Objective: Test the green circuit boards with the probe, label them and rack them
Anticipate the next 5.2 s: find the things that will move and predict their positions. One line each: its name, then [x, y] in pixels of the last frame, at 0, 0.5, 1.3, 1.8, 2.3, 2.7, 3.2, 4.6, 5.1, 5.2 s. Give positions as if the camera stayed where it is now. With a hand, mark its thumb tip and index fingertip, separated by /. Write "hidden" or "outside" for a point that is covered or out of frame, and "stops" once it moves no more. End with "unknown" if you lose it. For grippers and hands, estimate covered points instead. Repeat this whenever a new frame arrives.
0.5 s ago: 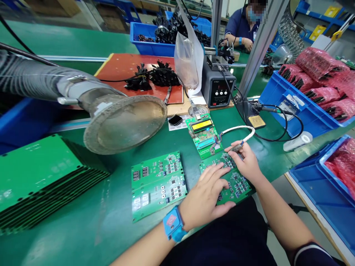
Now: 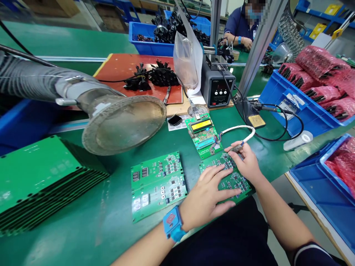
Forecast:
test probe with white cable: [237, 148] [237, 148] [249, 165] [249, 167] [251, 168] [250, 169] [248, 169] [243, 149] [237, 151] [237, 150]
green circuit board: [226, 182] [226, 182] [226, 182] [226, 182] [226, 182] [226, 182] [226, 182] [175, 179] [150, 187] [150, 187]
left hand: [232, 203]/[241, 193] [231, 201]/[241, 192] [232, 203]/[241, 192] [233, 203]/[240, 192] [235, 206]/[240, 186] [207, 214]/[204, 164] [163, 213]/[163, 159] [176, 209]/[182, 158] [202, 200]/[204, 167] [226, 206]/[229, 177]
right hand: [230, 153]/[231, 147] [229, 153]/[231, 147] [242, 171]/[242, 164] [241, 172]/[241, 167] [243, 173]/[243, 168] [242, 174]/[243, 168] [241, 174]/[241, 169] [235, 153]/[237, 147] [230, 154]/[231, 148] [230, 155]/[230, 148]

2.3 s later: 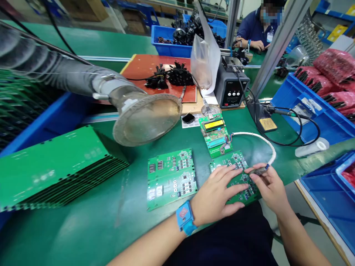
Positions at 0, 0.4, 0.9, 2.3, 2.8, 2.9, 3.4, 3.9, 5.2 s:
test probe with white cable: [261, 171] [260, 172] [258, 171] [254, 150] [248, 152] [247, 151] stops
green circuit board: [235, 181] [235, 181] [235, 181] [187, 174] [165, 179] stops
left hand: [242, 207]/[248, 188] [216, 211]/[215, 162] [173, 204]/[176, 154] [187, 202]/[195, 154] [211, 196]/[215, 165] [234, 205]/[238, 177] [241, 203]/[241, 190] [243, 211]/[243, 196] [244, 211]/[236, 174]
right hand: [252, 175]/[252, 169] [251, 175]/[252, 170] [250, 175]/[250, 171] [246, 153]/[248, 148] [240, 154]/[241, 148] [240, 155]/[241, 149] [236, 155]/[237, 151] stops

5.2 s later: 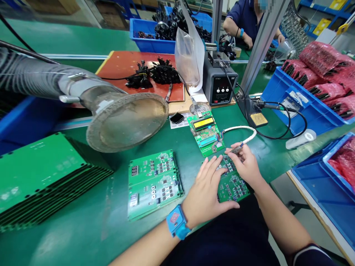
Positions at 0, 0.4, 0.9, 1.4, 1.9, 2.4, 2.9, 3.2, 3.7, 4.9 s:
test probe with white cable: [237, 149] [237, 150] [249, 166] [247, 170] [247, 172] [248, 171] [248, 171] [247, 171] [247, 171] [245, 150]
green circuit board: [226, 180] [226, 180] [226, 180] [226, 180] [226, 180] [226, 180] [226, 180] [226, 180] [226, 181] [153, 183]
left hand: [239, 208]/[229, 172] [237, 204]/[228, 172] [236, 205]/[229, 171] [237, 205]/[230, 172] [237, 206]/[229, 172] [236, 205]/[229, 172] [236, 204]/[230, 171] [236, 210]/[228, 171] [235, 209]/[227, 162] [157, 203]/[158, 160]
right hand: [230, 154]/[231, 149] [230, 154]/[231, 149] [240, 171]/[240, 163] [240, 176]/[240, 168] [239, 175]/[239, 172] [240, 177]/[240, 173] [240, 177]/[239, 173] [240, 176]/[240, 172] [240, 176]/[239, 173] [237, 153]/[239, 147]

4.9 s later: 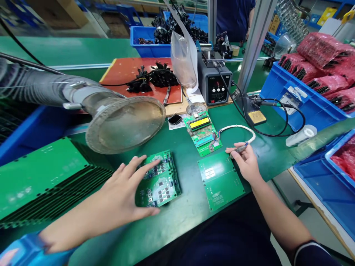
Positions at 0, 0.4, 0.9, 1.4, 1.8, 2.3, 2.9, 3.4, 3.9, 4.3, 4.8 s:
test probe with white cable: [241, 149] [248, 148] [249, 147] [248, 148] [235, 146] [233, 146] [230, 147] stops
green circuit board: [221, 180] [221, 180] [221, 170] [221, 179] stops
left hand: [155, 202]/[156, 161] [238, 213]/[229, 156] [235, 208]/[229, 150] [227, 223]/[216, 175] [228, 190]/[225, 176] [228, 191]/[227, 175] [229, 192]/[225, 176] [230, 199]/[226, 182] [230, 201]/[224, 181] [230, 199]/[219, 186] [230, 198]/[225, 187]
right hand: [233, 152]/[235, 146] [240, 148]/[243, 144] [241, 148]/[244, 143] [240, 149]/[243, 144] [228, 148]/[229, 143] [226, 150]/[228, 144] [222, 151]/[224, 148] stops

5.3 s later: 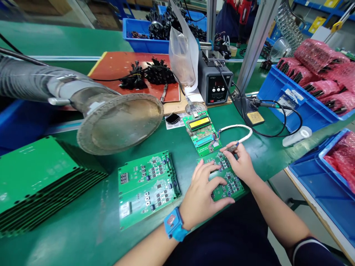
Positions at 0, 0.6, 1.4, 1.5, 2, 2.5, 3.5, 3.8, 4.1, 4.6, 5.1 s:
test probe with white cable: [232, 148] [244, 167] [243, 169] [243, 169] [243, 168] [243, 168] [243, 168] [248, 149] [234, 147] stops
green circuit board: [221, 180] [221, 180] [221, 180] [221, 180] [221, 180] [221, 180] [220, 177] [203, 175] [150, 186] [143, 190] [143, 190]
left hand: [233, 200]/[226, 185] [232, 198]/[226, 186] [231, 199]/[226, 186] [231, 198]/[226, 186] [231, 198]/[226, 179] [230, 208]/[227, 162] [228, 206]/[227, 159] [207, 206]/[211, 155] [156, 207]/[157, 163] [231, 199]/[225, 169] [227, 194]/[224, 170]
right hand: [225, 151]/[226, 148] [237, 171]/[237, 166] [235, 172]/[235, 170] [235, 172]/[236, 169] [236, 172]/[236, 169] [235, 172]/[236, 169] [236, 172]/[236, 169] [238, 153]/[239, 148] [226, 150]/[228, 146] [226, 154]/[225, 150] [225, 153]/[225, 151]

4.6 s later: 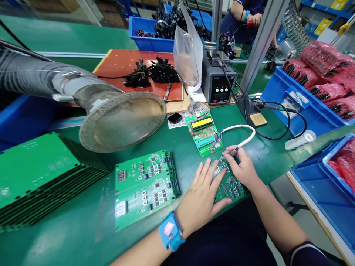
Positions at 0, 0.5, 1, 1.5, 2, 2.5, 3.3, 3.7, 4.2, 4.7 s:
test probe with white cable: [233, 151] [234, 151] [234, 151] [235, 151] [234, 151] [235, 151] [246, 172] stops
left hand: [232, 202]/[227, 171] [228, 197]/[226, 172] [228, 198]/[226, 172] [229, 198]/[234, 198] [232, 211]/[227, 178] [231, 208]/[224, 166] [231, 207]/[224, 167] [231, 208]/[225, 167] stops
right hand: [228, 156]/[227, 151] [227, 154]/[228, 153] [228, 154]/[228, 153] [228, 154]/[228, 153] [228, 154]/[228, 153] [227, 153]/[228, 153] [238, 176]/[235, 172] [238, 178]/[236, 174] stops

